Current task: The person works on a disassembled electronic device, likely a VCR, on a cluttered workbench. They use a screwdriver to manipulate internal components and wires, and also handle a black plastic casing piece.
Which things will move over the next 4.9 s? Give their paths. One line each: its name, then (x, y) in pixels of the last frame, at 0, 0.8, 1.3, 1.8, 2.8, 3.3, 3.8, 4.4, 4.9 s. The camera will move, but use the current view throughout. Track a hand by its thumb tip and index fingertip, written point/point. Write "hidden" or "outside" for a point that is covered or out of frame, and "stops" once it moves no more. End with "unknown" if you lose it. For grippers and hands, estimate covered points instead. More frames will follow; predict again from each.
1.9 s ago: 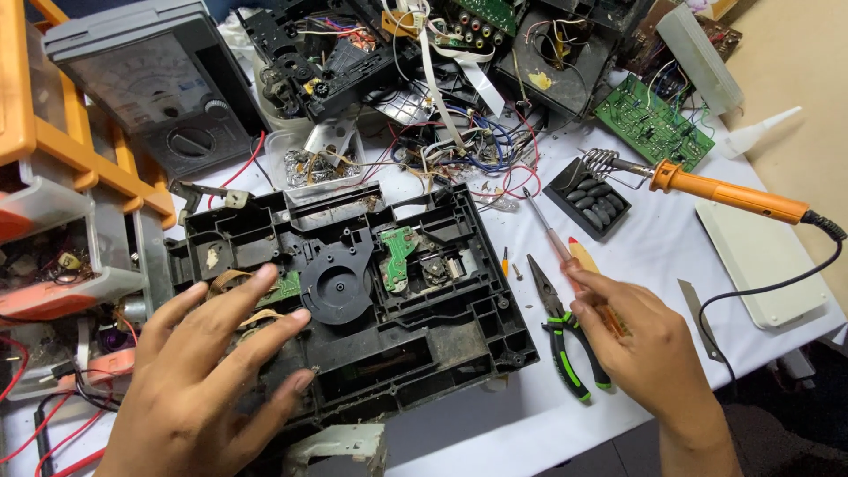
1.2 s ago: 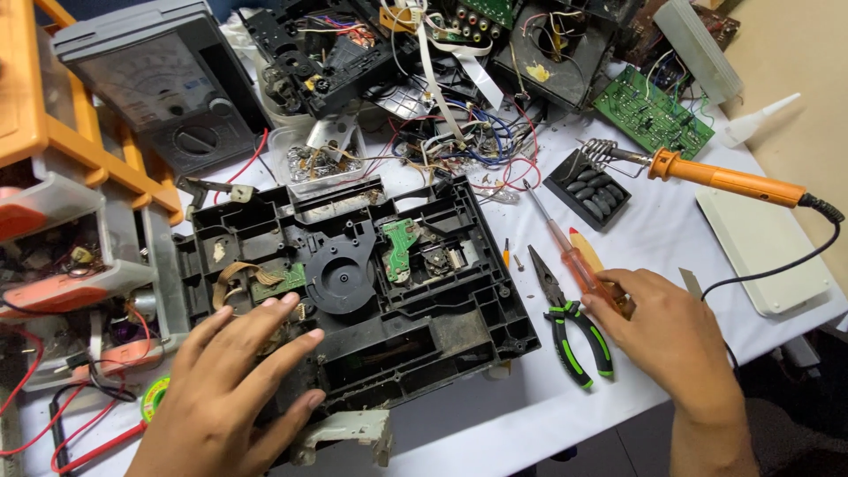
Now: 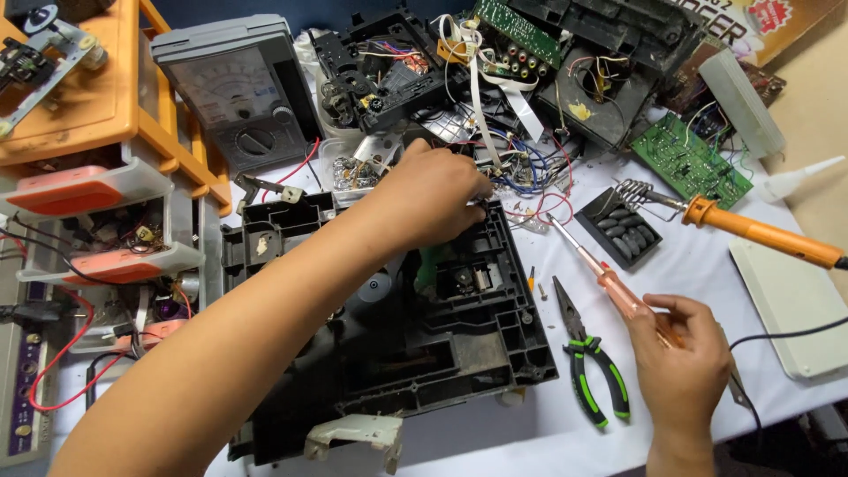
screwdriver with translucent orange handle: (613, 286) (686, 277) (725, 304) (649, 267) (614, 272) (619, 280) (595, 290) (592, 311) (610, 276)
left hand: (481, 217)/(468, 209) (460, 170)/(471, 108) (346, 321)/(358, 271) (380, 400)/(402, 350) (378, 399)/(397, 360) (384, 446)/(380, 380) (378, 442)/(371, 366) stops
right hand: (643, 310)/(655, 301) (733, 294)/(793, 287) (838, 283)/(835, 307) (746, 242)/(703, 234) (665, 278)/(681, 244) (683, 271)/(684, 236) (718, 245)/(688, 240) (677, 306)/(671, 286) (710, 231)/(687, 212)

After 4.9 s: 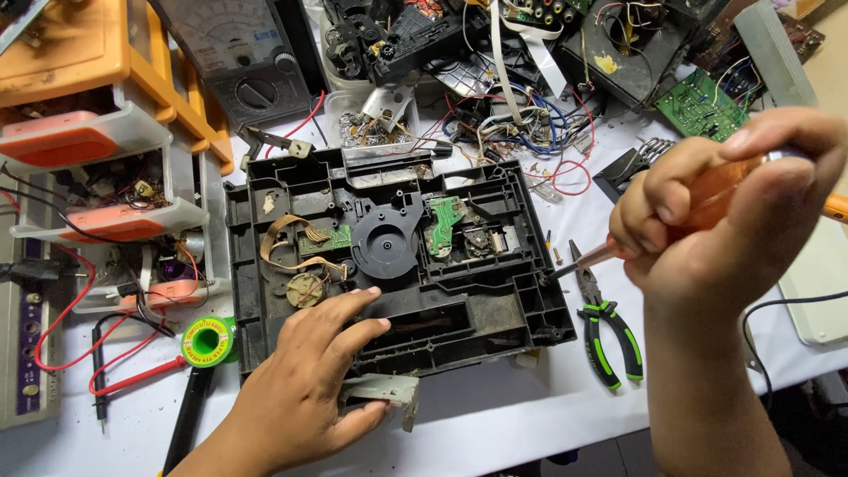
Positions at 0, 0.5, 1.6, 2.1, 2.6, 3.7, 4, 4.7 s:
screwdriver with translucent orange handle: (656, 228) (655, 243) (639, 227) (641, 216) (645, 231) (610, 222) (595, 240) (593, 263)
right hand: (795, 167)/(745, 157) (741, 174)/(729, 153) (743, 210)/(693, 209) (780, 109)/(724, 128) (714, 156)/(697, 152) (717, 182)/(689, 133) (709, 142)/(674, 167) (706, 244)/(717, 248)

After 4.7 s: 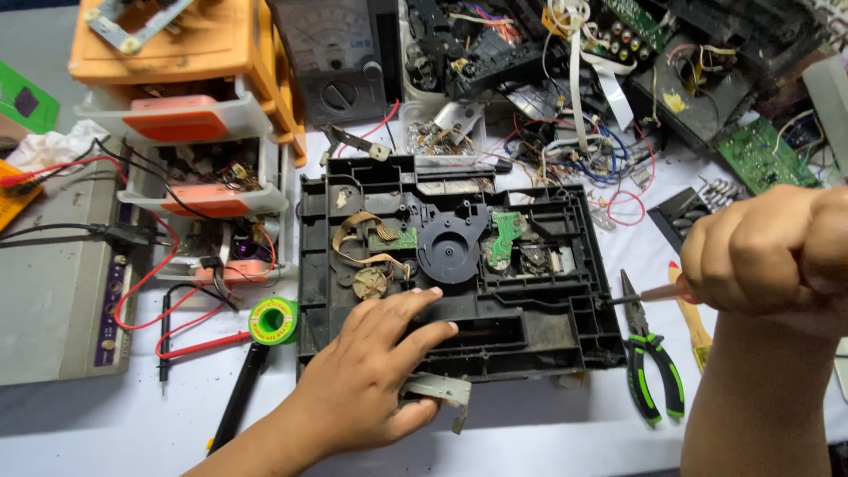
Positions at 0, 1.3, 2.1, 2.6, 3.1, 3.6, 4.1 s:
screwdriver with translucent orange handle: (689, 288) (695, 278) (748, 239) (756, 254) (737, 266) (744, 245) (744, 260)
right hand: (823, 281)/(822, 287) (824, 279)/(829, 263) outside outside/(832, 196) outside (838, 149)/outside (814, 177)/outside

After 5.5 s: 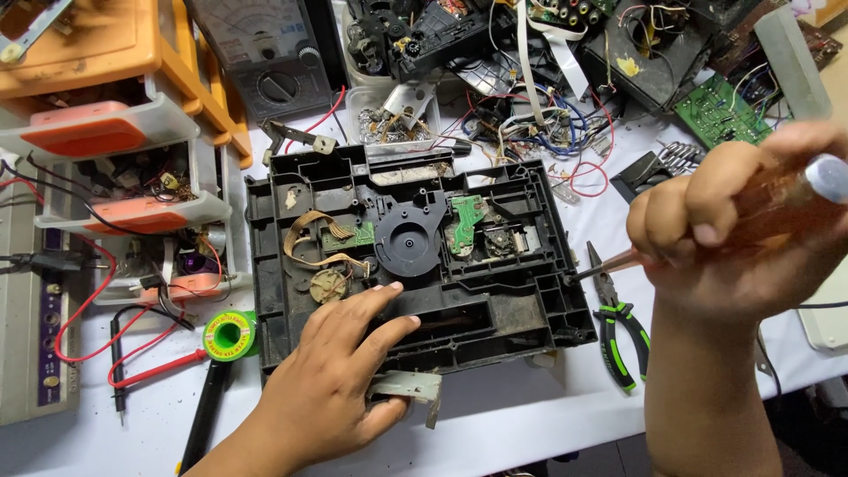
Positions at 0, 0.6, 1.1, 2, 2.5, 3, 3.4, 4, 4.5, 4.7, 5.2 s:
screwdriver with translucent orange handle: (682, 238) (699, 228) (711, 234) (716, 239) (783, 294) (794, 289) (645, 175) (284, 172) (253, 158) (247, 157) (219, 166)
left hand: (402, 402)/(413, 325) (401, 403)/(411, 325) (419, 428)/(421, 343) (577, 286)/(564, 276) (564, 271)/(557, 286) (544, 180)/(561, 125) (306, 203)/(292, 164) (303, 232)/(318, 207) (317, 225)/(317, 222) stops
right hand: outside/(770, 156) (839, 235)/(805, 152) outside/(768, 156) outside/(792, 111) outside outside outside/(774, 73) (304, 60)/(306, 40) (250, 80)/(276, 57) (247, 85)/(267, 61) (227, 125)/(221, 53)

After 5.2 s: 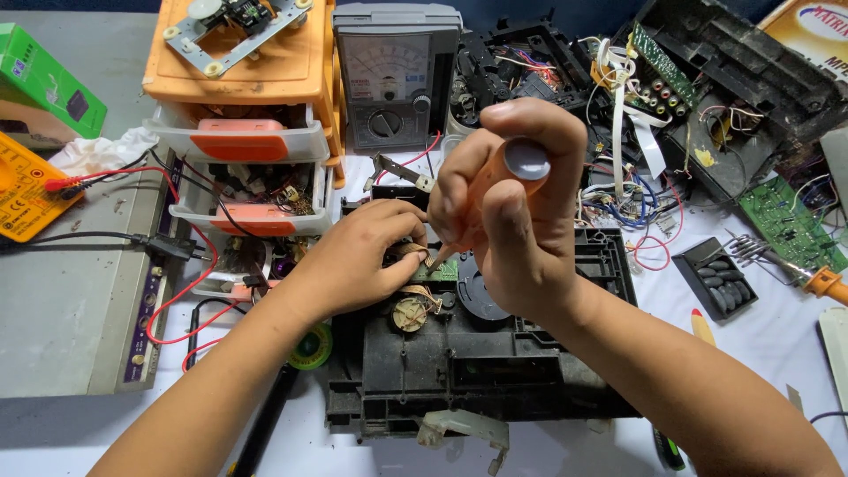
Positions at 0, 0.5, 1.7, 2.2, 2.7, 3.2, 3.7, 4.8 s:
screwdriver with translucent orange handle: (473, 219) (459, 207) (447, 243) (445, 228) (459, 223) (459, 222) (452, 220) (546, 204)
left hand: (416, 253)/(416, 248) (414, 261)/(434, 231) (437, 263)/(443, 259) (440, 265)/(433, 261) (452, 268)/(426, 264) (440, 269)/(446, 266) (443, 267)/(435, 266) (438, 281)/(432, 271)
right hand: (508, 193)/(493, 131) (476, 157)/(455, 125) (439, 118)/(455, 167) (396, 164)/(427, 151) (443, 204)/(409, 152) (438, 216)/(383, 151) (436, 179)/(397, 115) (520, 188)/(567, 111)

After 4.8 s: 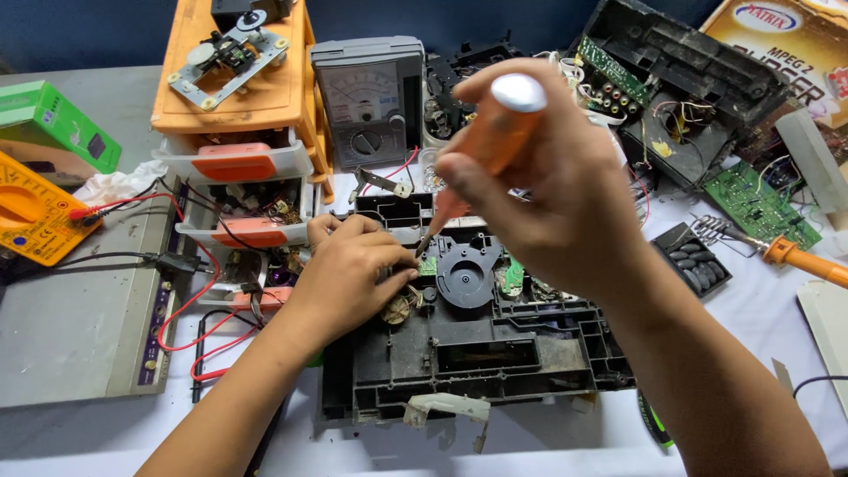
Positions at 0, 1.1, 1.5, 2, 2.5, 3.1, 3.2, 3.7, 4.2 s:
screwdriver with translucent orange handle: (465, 179) (762, 227) (751, 248) (710, 246) (697, 251) (687, 255) (686, 256) stops
small green circuit board with tan ribbon cable: (423, 268) (423, 268) (419, 267) (412, 261) (383, 266) (399, 297) (404, 302) (395, 305) (392, 300)
left hand: (418, 277)/(412, 269) (456, 172)/(468, 138) (410, 279)/(421, 247) (391, 258)/(397, 256) (364, 265)/(368, 264) (386, 309)/(395, 298) (393, 316)/(397, 306) (404, 336)/(387, 283) (399, 330)/(381, 278)
right hand: (444, 168)/(467, 104) (833, 206)/outside (830, 237)/(799, 225) (774, 236)/(734, 229) (756, 241)/(721, 236) (753, 250)/(715, 239) (750, 252)/(716, 239) (741, 254)/(707, 239) (741, 254)/(704, 240)

